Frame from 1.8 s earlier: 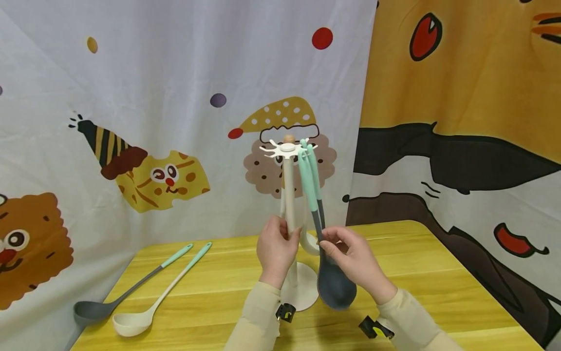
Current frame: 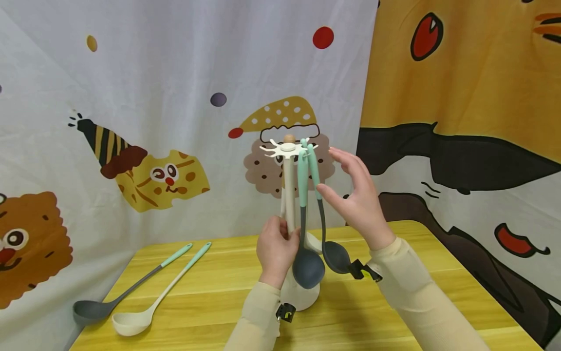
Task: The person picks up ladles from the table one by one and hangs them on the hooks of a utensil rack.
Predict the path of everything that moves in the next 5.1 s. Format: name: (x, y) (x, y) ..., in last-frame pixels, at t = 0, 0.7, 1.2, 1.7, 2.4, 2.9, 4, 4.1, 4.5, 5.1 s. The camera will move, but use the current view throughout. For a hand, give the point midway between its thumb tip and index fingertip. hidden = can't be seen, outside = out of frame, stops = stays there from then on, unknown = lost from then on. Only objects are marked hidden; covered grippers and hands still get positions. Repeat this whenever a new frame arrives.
left hand: (295, 230) (295, 230) (294, 230) (294, 230) (294, 230) (294, 229) (282, 238) (279, 240) (268, 242) (260, 244)
right hand: (326, 169) (312, 149) stops

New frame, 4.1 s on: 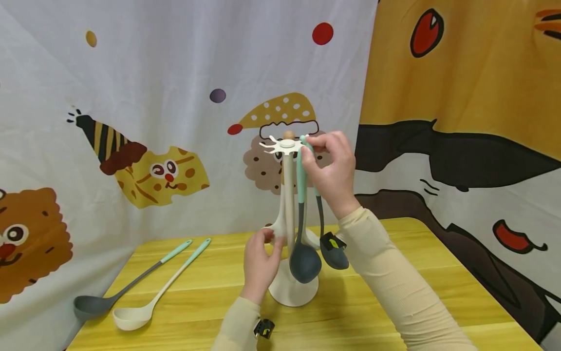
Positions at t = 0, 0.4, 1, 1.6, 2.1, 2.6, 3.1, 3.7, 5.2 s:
left hand: (278, 236) (267, 238) (259, 241) (243, 244) (231, 243) (218, 244) (207, 247) (198, 253) (179, 275)

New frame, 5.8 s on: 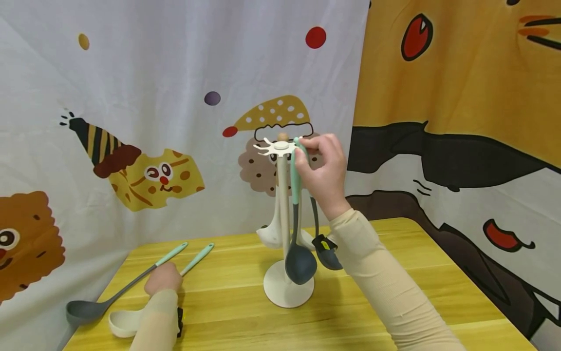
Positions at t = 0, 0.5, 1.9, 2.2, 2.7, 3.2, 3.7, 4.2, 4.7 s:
white ladle with mint handle: (165, 289) (176, 280) (205, 261) (209, 257) (218, 248) (225, 241) (228, 233) (232, 225) (237, 218)
left hand: (175, 279) (188, 272) (215, 255) (220, 253) (224, 247) (230, 240) (232, 232) (236, 224) (241, 219)

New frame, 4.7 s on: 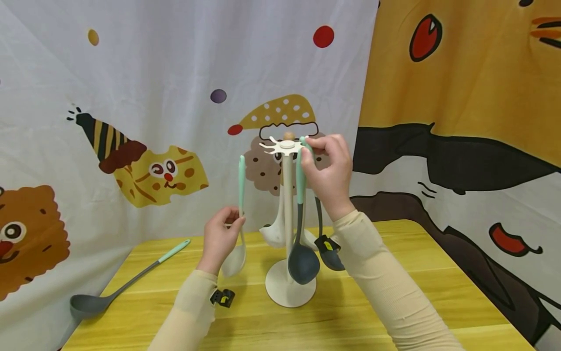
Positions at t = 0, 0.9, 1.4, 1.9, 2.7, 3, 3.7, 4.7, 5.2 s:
white ladle with mint handle: (241, 216) (247, 206) (249, 203) (253, 202) (258, 202) (258, 202) (265, 205) stops
left hand: (245, 217) (251, 208) (253, 205) (257, 204) (263, 204) (264, 204) (269, 208) (266, 210) (258, 214)

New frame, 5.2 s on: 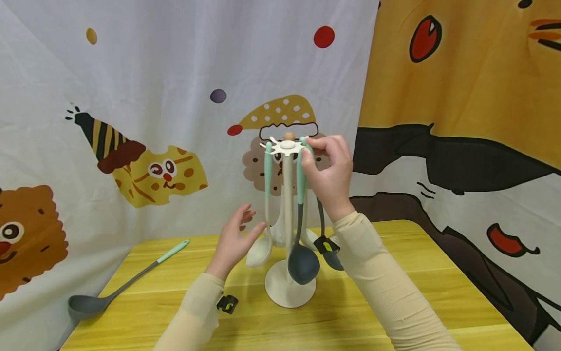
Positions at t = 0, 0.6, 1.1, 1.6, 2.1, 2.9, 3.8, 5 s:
left hand: (258, 214) (246, 219) (235, 221) (229, 224) unknown

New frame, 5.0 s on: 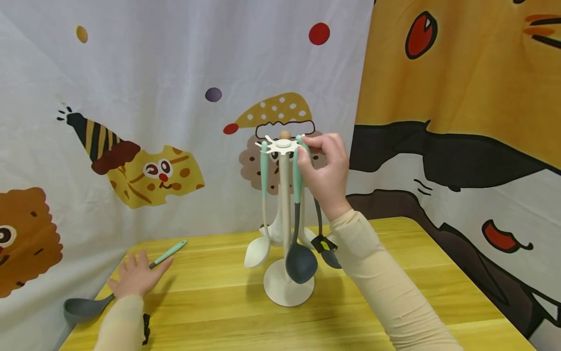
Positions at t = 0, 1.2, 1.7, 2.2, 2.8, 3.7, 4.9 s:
dark gray ladle with mint handle: (127, 283) (128, 282) (128, 281) (129, 282) (137, 286) (160, 271) (186, 253)
left hand: (156, 256) (142, 275) (139, 280) (138, 286) (139, 289) (163, 272) (188, 256)

